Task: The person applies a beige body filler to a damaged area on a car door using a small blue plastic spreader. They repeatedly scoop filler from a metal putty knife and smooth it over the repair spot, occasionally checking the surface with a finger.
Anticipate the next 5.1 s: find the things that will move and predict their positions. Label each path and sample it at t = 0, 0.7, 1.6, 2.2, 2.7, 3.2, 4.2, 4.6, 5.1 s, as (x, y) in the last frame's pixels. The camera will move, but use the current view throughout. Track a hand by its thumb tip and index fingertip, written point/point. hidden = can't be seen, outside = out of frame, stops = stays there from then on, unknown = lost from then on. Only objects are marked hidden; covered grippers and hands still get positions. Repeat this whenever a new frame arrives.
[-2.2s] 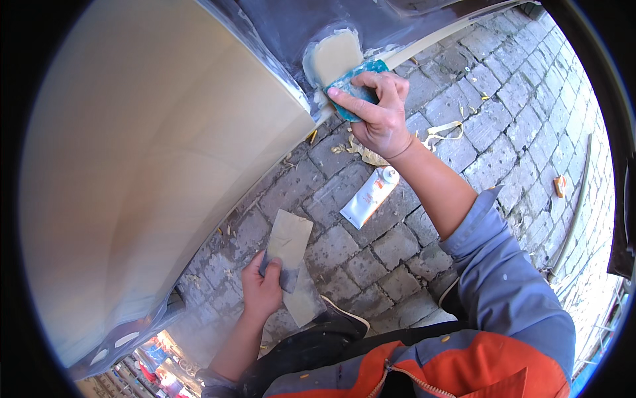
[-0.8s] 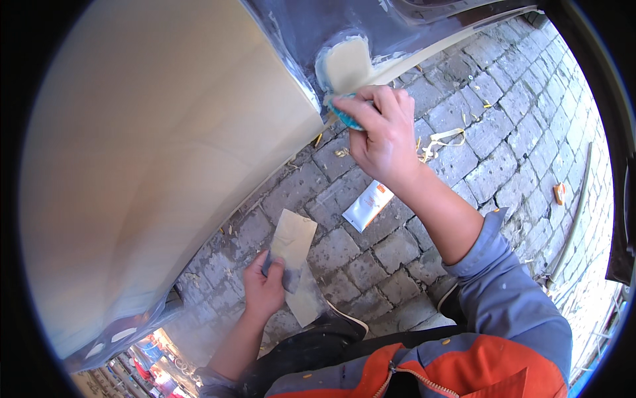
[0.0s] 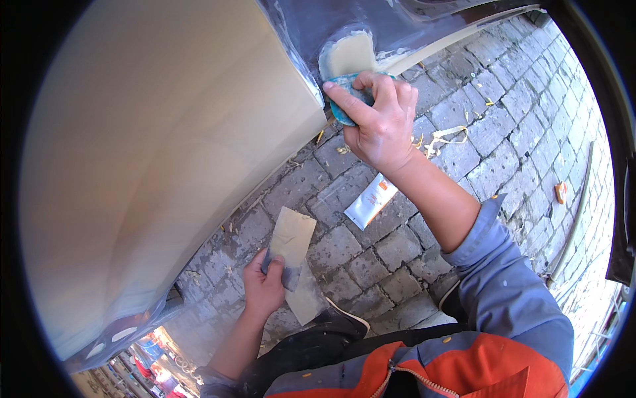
small blue plastic spreader: (350, 97) (367, 116) (363, 102) (374, 119) (423, 86) (415, 95) (425, 62) (355, 108) (444, 54)
right hand: (355, 113)/(330, 89) (376, 128)/(350, 114) (368, 125)/(341, 107) (383, 129)/(376, 121) (412, 88)/(419, 77) (407, 95)/(411, 84) (421, 66)/(420, 58) (363, 110)/(360, 99) (440, 47)/(444, 54)

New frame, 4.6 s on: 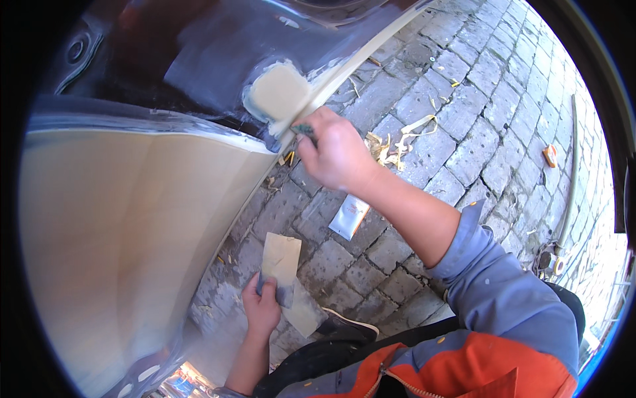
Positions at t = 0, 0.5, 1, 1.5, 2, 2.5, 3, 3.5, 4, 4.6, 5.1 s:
small blue plastic spreader: (304, 130) (385, 49) (359, 62) (334, 103) (381, 63) (329, 126) (358, 91) (362, 85) (392, 34) (411, 42) (367, 86)
right hand: (311, 130)/(308, 120) (378, 43)/(387, 48) (355, 71)/(364, 72) (328, 107)/(333, 101) (372, 62)/(376, 53) (330, 119)/(329, 107) (351, 87)/(354, 80) (358, 77)/(362, 68) (387, 41)/(386, 33) (410, 36)/(411, 31) (362, 83)/(360, 74)

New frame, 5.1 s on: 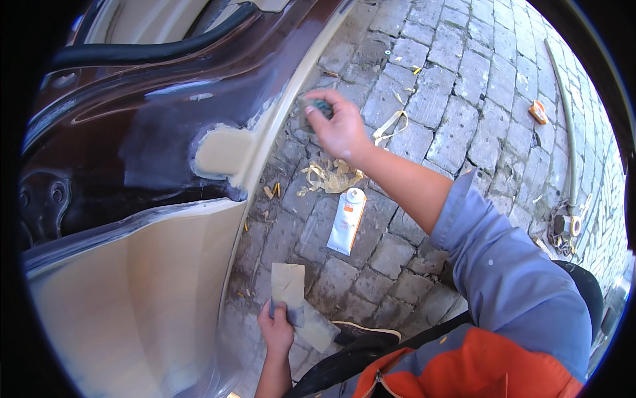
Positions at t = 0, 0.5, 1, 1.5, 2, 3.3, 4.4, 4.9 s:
small blue plastic spreader: (318, 108) (309, 145) (300, 188) (290, 237) (293, 280) (297, 280) (316, 267) (323, 278)
metal putty knife with beige filler: (287, 292) (286, 291) (286, 291) (279, 292) (279, 299) (314, 305) (286, 281) (297, 271)
metal putty knife: (316, 329) (315, 328) (315, 327) (307, 334) (303, 343) (308, 367) (313, 334) (315, 326)
left hand: (281, 303)/(285, 296) (279, 303)/(283, 296) (279, 302)/(285, 295) (269, 315)/(270, 299) (271, 320)/(272, 304) (289, 318)/(299, 300) (280, 300)/(284, 288) (280, 290)/(286, 271)
right hand: (311, 107)/(308, 98) (330, 92)/(325, 88) (297, 189)/(294, 179) (286, 222)/(278, 214) (294, 271)/(280, 267) (298, 289)/(295, 284) (308, 242)/(303, 242) (301, 232)/(303, 242)

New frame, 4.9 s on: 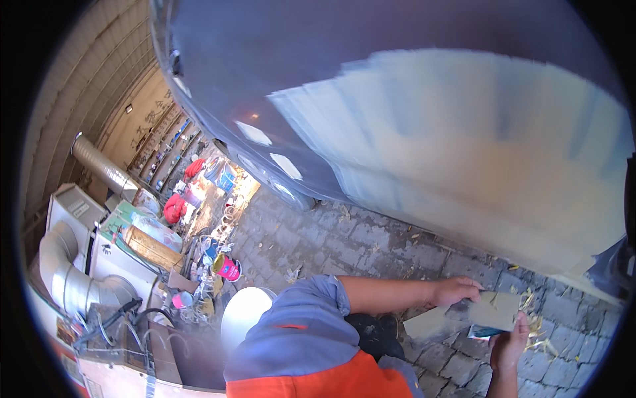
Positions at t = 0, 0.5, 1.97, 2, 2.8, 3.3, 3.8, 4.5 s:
small blue plastic spreader: (485, 331) (580, 314) hidden hidden hidden hidden hidden hidden
metal putty knife with beige filler: (491, 310) (540, 312) (527, 374) (531, 391) hidden hidden hidden hidden
metal putty knife: (433, 325) (468, 330) outside outside hidden hidden hidden hidden
left hand: (478, 298)/(483, 297) (529, 302)/(533, 297) (516, 374)/(515, 368) (519, 389)/(516, 383) unknown
right hand: (525, 314)/(516, 315) (589, 315)/(582, 310) unknown

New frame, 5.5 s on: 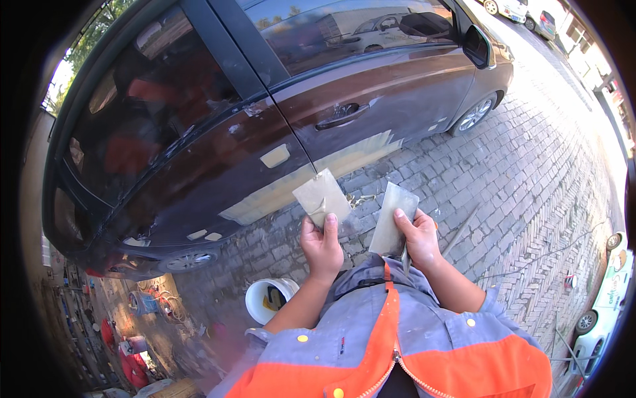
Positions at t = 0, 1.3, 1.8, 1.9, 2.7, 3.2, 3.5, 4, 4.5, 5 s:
small blue plastic spreader: (405, 261) (411, 260) (408, 262) (410, 261) (421, 262) (398, 271) (414, 271) (417, 273) (420, 275) (423, 276)
metal putty knife with beige filler: (322, 199) (388, 230) (388, 232) (388, 236) (360, 249) (365, 250) (369, 254) (377, 239) (415, 278) (372, 229)
metal putty knife: (394, 219) (410, 223) (408, 220) (407, 221) (402, 231) (388, 231) (406, 227) (406, 248) (443, 224) (406, 253)
left hand: (332, 216)/(329, 207) (387, 243)/(389, 244) (388, 245)/(386, 226) (390, 248)/(388, 228) (350, 245)/(361, 243) (353, 239)/(373, 245) (362, 252)/(365, 256) (370, 236)/(375, 246) (413, 265)/(413, 274) (361, 218)/(372, 221)
right hand: (394, 213)/(387, 212) (413, 215)/(407, 216) (410, 211)/(404, 214) (409, 212)/(403, 214) (398, 217)/(393, 228) (395, 215)/(381, 222) (415, 231)/(403, 225) (407, 241)/(399, 238) (437, 218)/(408, 206) (404, 224)/(393, 244)

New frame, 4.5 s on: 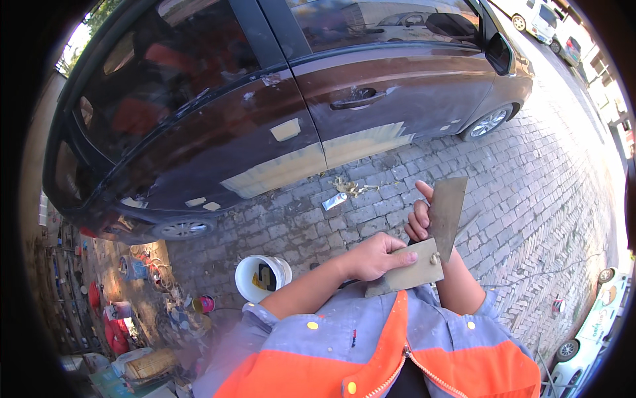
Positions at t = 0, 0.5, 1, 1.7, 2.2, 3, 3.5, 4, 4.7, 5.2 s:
metal putty knife with beige filler: (412, 266) (375, 210) (405, 215) (401, 227) (375, 221) (286, 234) (308, 201) (362, 153) (414, 152) (437, 194)
metal putty knife: (446, 214) (406, 240) (427, 204) (437, 211) (406, 223) (336, 246) (393, 238) (437, 230) (435, 242) (416, 279)
left hand: (412, 252)/(410, 262) (365, 197)/(376, 202) (402, 221)/(403, 205) (399, 219)/(399, 223) (373, 216)/(378, 222) (277, 226)/(291, 221) (302, 188)/(313, 190) (360, 138)/(364, 145) (419, 141)/(418, 150) (445, 186)/(442, 195)
right hand: (441, 206)/(414, 191) (407, 210)/(394, 229) (427, 198)/(421, 196) (440, 218)/(430, 213) (415, 212)/(405, 213) (327, 244)/(335, 231) (393, 223)/(394, 236) (444, 219)/(435, 229) (445, 239)/(435, 240) (423, 284)/(417, 279)

